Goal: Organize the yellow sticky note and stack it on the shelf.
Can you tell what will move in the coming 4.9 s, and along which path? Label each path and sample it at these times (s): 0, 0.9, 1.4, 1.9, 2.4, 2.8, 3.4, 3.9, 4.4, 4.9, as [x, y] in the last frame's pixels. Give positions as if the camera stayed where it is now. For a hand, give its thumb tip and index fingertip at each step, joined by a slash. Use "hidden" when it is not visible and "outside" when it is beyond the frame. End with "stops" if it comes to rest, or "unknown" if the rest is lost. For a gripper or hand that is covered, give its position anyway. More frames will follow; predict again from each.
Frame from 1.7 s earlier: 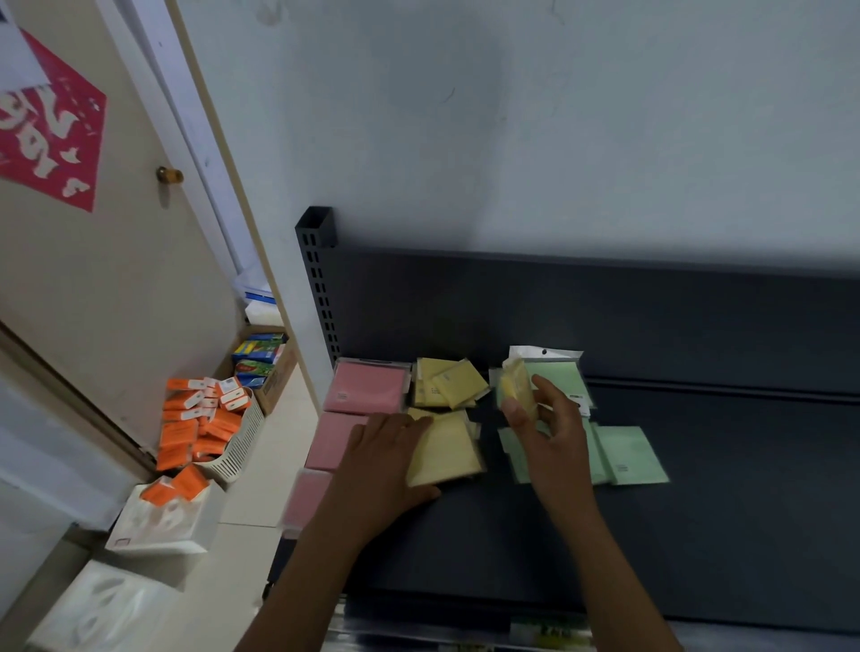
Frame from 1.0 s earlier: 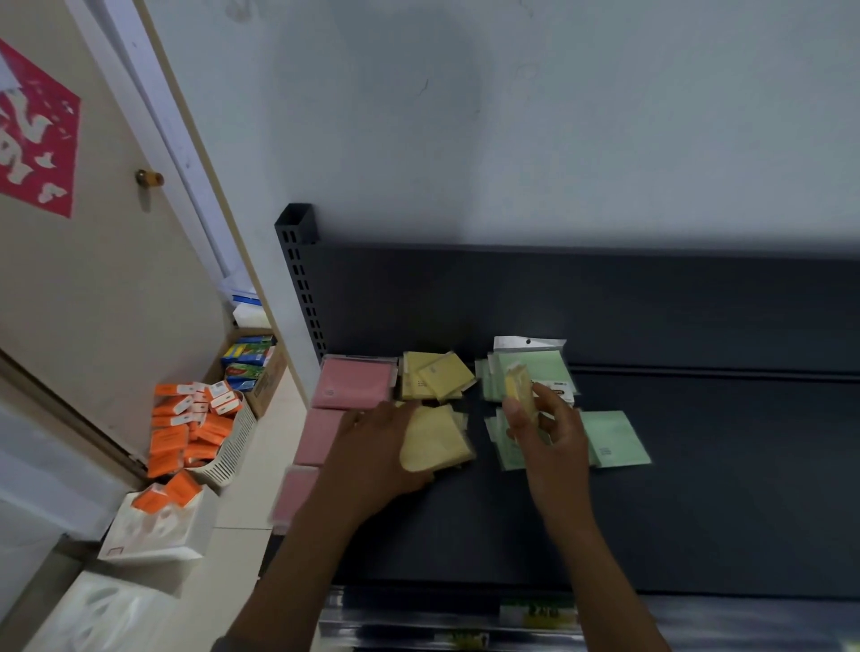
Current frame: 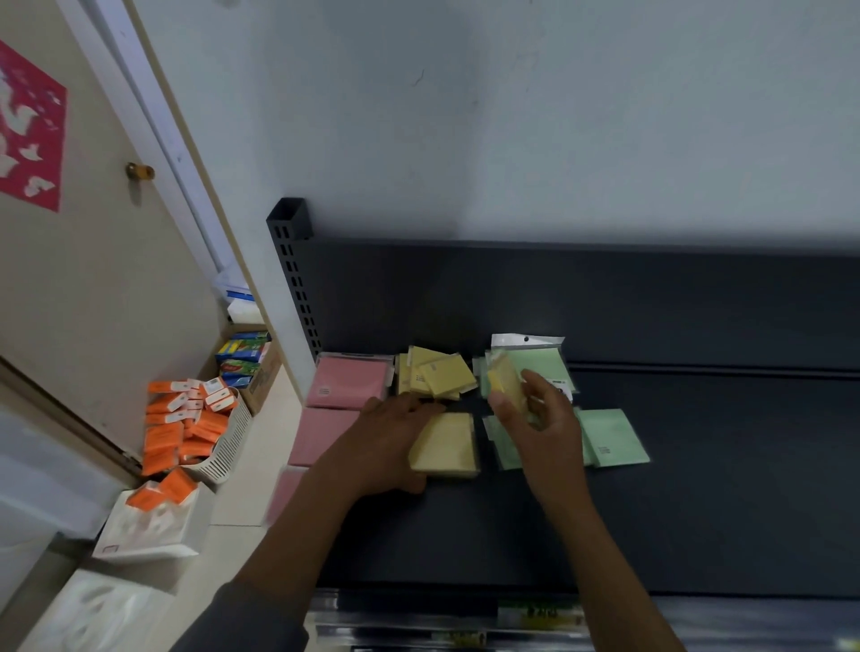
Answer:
stack of large yellow sticky notes: [441, 444] [433, 464] [434, 467] [426, 469] [413, 468] [419, 468] [390, 430] [415, 391] [442, 383] [439, 370]
stack of small yellow sticky notes: [507, 383] [443, 414] stops
stack of square yellow sticky notes: [437, 374] [427, 375] [427, 371] [415, 369] [410, 376] [407, 359] [458, 353] [475, 462] [417, 502] [417, 491]
left hand: [425, 479]/[444, 397] [416, 502]/[437, 418] [418, 509]/[432, 418] [418, 510]/[423, 415] [405, 508]/[410, 415] [409, 510]/[414, 415] [383, 471]/[388, 382] [404, 428]/[413, 352] [429, 417]/[441, 350] [442, 393]/[441, 346]
right hand: [496, 397]/[519, 370] [415, 405]/[432, 348] [420, 395]/[435, 345] [410, 405]/[416, 349] [406, 411]/[410, 358] [396, 395]/[404, 337] [445, 387]/[451, 319] [472, 500]/[463, 409] [424, 542]/[409, 445] [418, 528]/[421, 431]

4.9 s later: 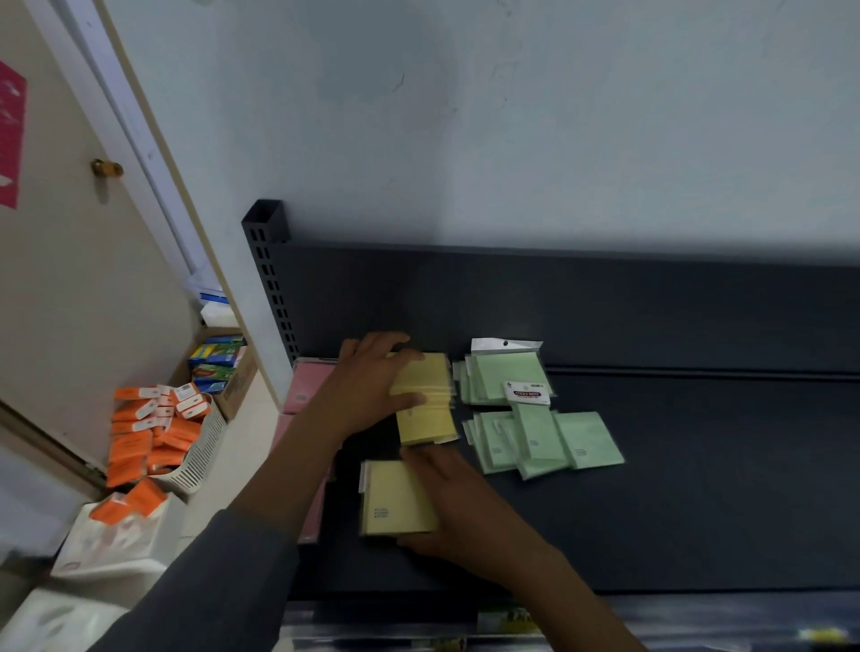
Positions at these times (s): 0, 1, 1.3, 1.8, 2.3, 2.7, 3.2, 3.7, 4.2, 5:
stack of small yellow sticky notes: [426, 423] [420, 427] [422, 432] [445, 432] [470, 444] [416, 499] [391, 490] [437, 510] [415, 498] [414, 486]
stack of square yellow sticky notes: [396, 497] [413, 533] [412, 503] [405, 493] [394, 464] [389, 433] [396, 420] [420, 430] [413, 427] [406, 427]
left hand: [421, 398]/[421, 351] [399, 584]/[431, 455] [412, 530]/[418, 441] [406, 532]/[407, 443] [401, 507]/[406, 414] [407, 478]/[399, 379] [400, 462]/[413, 375] [416, 460]/[426, 387] [395, 446]/[404, 401] [395, 469]/[392, 457]
right hand: [397, 535]/[400, 436] [428, 443]/[430, 424] [429, 452]/[431, 434] [439, 455]/[448, 410] [460, 467]/[472, 427] [408, 533]/[418, 483] [382, 526]/[403, 476] [437, 541]/[440, 464] [418, 532]/[427, 454] [405, 513]/[435, 458]

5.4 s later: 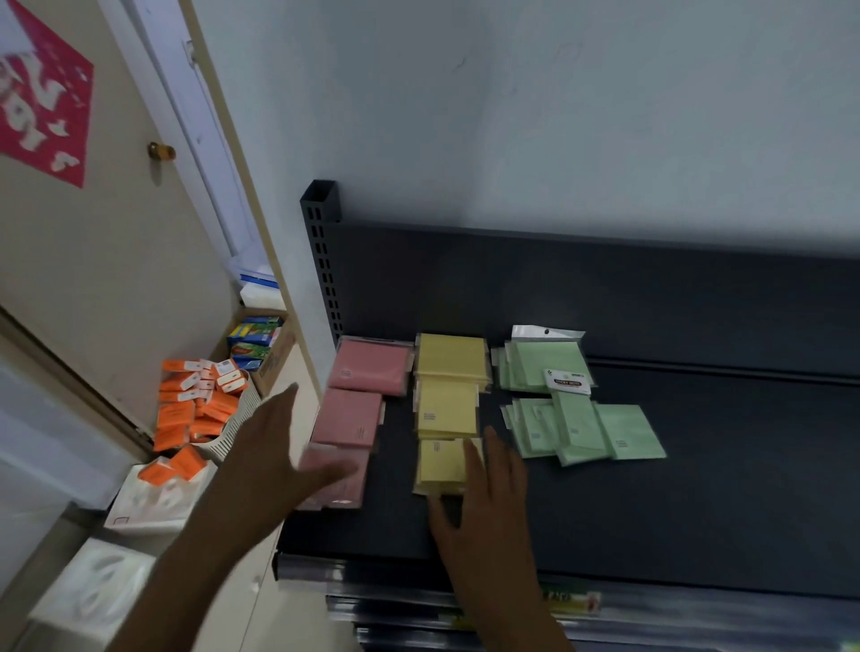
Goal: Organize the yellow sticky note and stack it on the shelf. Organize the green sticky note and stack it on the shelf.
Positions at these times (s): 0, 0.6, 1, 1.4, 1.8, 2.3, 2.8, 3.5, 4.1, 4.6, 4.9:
stack of small yellow sticky notes: [446, 464] [452, 464] [452, 464] [452, 464] [422, 464] [468, 461] [697, 485] stops
stack of pink sticky notes: [335, 476] [323, 474] [327, 467] [342, 457] [355, 459] [318, 458] stops
large green sticky note stack with white header: [550, 359] [550, 359] [550, 359] [550, 359] [550, 359] [550, 359] [550, 359] [550, 359] [535, 357] [542, 342] [536, 323]
square green sticky note pad: [630, 432] [630, 432] [630, 432] [630, 432] [630, 432] [630, 432] [642, 429] [679, 449] [795, 448] stops
narrow green sticky note pack with header: [576, 414] [576, 414] [576, 414] [576, 414] [576, 414] [576, 414] [576, 414] [583, 428] [571, 433] stops
stack of small green sticky notes: [535, 426] [535, 426] [535, 426] [535, 426] [535, 426] [535, 426] [538, 428] [528, 432] [518, 436] stops
left hand: [357, 464]/[310, 385] [326, 506]/[317, 438] [334, 491]/[320, 432] [337, 483]/[322, 434] [352, 493]/[340, 431] [431, 462]/[421, 404] [569, 449]/[556, 408] [595, 471]/[577, 427] [549, 380]/[543, 352] [549, 379]/[540, 345] [523, 349]/[526, 309]
right hand: [430, 497]/[465, 443] [326, 538]/[343, 483] [340, 505]/[345, 475] [351, 495]/[356, 461] [409, 480]/[420, 442] [434, 499]/[461, 442] [633, 450]/[642, 409] [599, 405]/[604, 386] [593, 374]/[584, 376] [583, 338]/[579, 335] [589, 370]/[581, 372]

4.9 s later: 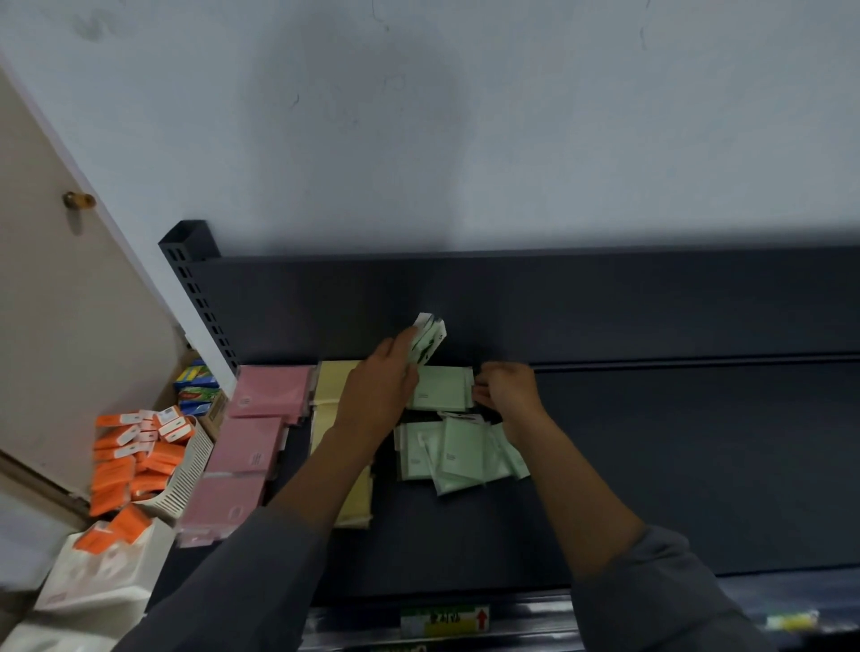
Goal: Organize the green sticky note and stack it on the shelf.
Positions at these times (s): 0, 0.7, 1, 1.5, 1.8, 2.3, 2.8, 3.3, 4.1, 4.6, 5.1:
large green sticky note stack with white header: [426, 340] [430, 344] [434, 348] [445, 374] stops
stack of square green sticky notes: [442, 389] [447, 388] [454, 377] [535, 381] [559, 415] [530, 442] [537, 446] [557, 421] [563, 477] [516, 513] [526, 484]
square green sticky note pad: [516, 453] [516, 453] [516, 453] [516, 453] [516, 453] [550, 466] hidden hidden hidden hidden hidden
narrow green sticky note pack with header: [464, 446] [464, 446] [464, 446] [464, 446] [464, 446] [464, 446] [487, 451] [487, 460] [544, 455] stops
large green sticky note pad: [445, 479] [445, 479] [445, 479] [445, 479] [445, 479] [445, 479] [464, 459] [474, 458] [461, 455] [445, 433] [448, 389]
left hand: [414, 367]/[412, 327] [429, 377]/[424, 347] [431, 381]/[427, 349] [451, 396]/[444, 366] [451, 390]/[447, 390] [432, 398]/[436, 388] [489, 489]/[489, 429] [488, 482]/[485, 416] [468, 486]/[470, 419] [442, 459]/[457, 399] [439, 416]/[455, 376]
right hand: [485, 380]/[483, 382] [441, 388]/[461, 400] [458, 374]/[470, 357] [550, 382]/[548, 372] [581, 412]/[575, 405] [516, 447]/[536, 430] [520, 449]/[551, 429] [546, 420]/[545, 414] [553, 476]/[548, 455] [504, 512]/[509, 484] [510, 482]/[525, 460]

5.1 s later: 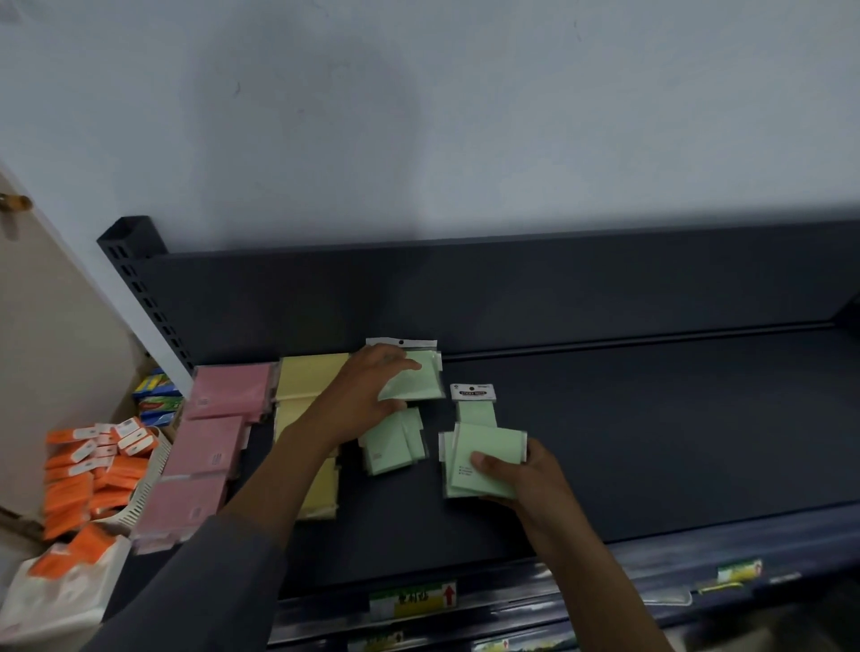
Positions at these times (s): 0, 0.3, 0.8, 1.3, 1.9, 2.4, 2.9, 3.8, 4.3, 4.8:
stack of square green sticky notes: [485, 461] [481, 456] [461, 443] [445, 430] [401, 428] [391, 427] stops
narrow green sticky note pack with header: [474, 406] [474, 406] [474, 406] [474, 406] [474, 406] [433, 396] [470, 427] [505, 492] [375, 593] [285, 622]
stack of small green sticky notes: [392, 441] [392, 441] [389, 446] [372, 442] [338, 403] [344, 405] [393, 458] [416, 522] [382, 517] [340, 549]
left hand: [403, 405]/[417, 364] [407, 403]/[421, 380] [407, 428]/[413, 408] [400, 469]/[401, 404] [360, 433]/[366, 358] [367, 437]/[373, 361] [418, 500]/[417, 407] [401, 545]/[399, 486] [411, 519]/[381, 486] [381, 534]/[400, 466]
right hand: [472, 461]/[487, 440] [469, 456]/[483, 434] [447, 445]/[466, 422] [431, 429]/[450, 409] [403, 423]/[409, 408] [448, 406]/[467, 388] [479, 457]/[511, 422] [471, 475]/[503, 423] [431, 519]/[454, 446] [397, 495]/[438, 438]

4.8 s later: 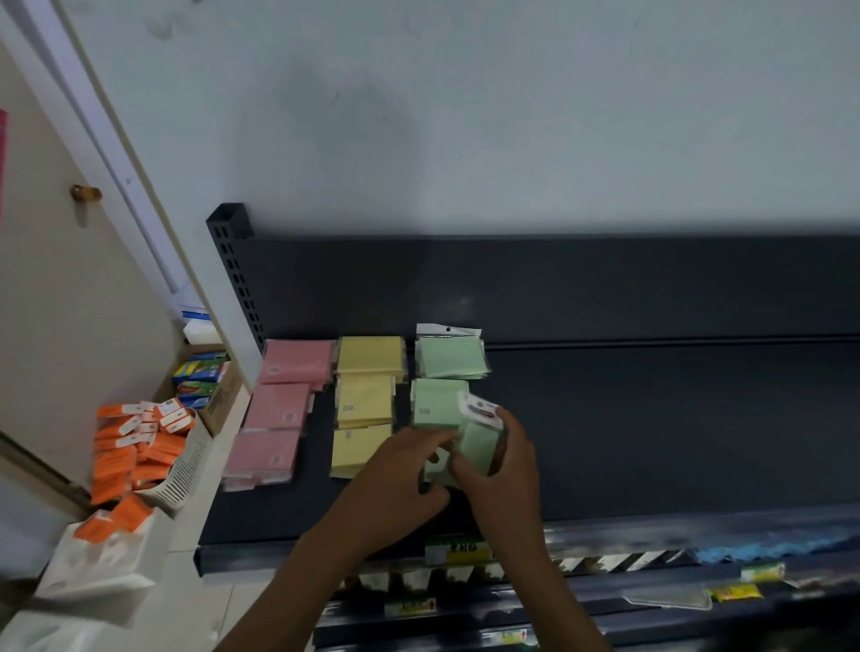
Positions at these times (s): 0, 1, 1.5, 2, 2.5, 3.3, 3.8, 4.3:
narrow green sticky note pack with header: [477, 436] [459, 454] [466, 452] [468, 453] [473, 460] [465, 447] stops
stack of small green sticky notes: [439, 462] [451, 453] [459, 448] [461, 447] [461, 454] [446, 450] [449, 450] [442, 452]
left hand: [442, 484]/[458, 428] [446, 478]/[447, 434] [436, 478]/[447, 449] [433, 474]/[446, 445] [435, 480]/[447, 452] [428, 474]/[436, 435] [441, 430]/[422, 400] [443, 376]/[446, 375]
right hand: [454, 453]/[491, 407] [454, 479]/[473, 451] [484, 470]/[473, 429] [493, 467]/[471, 438] [490, 486]/[478, 442] [460, 445]/[465, 423] [466, 442]/[464, 417] [466, 388]/[463, 363]

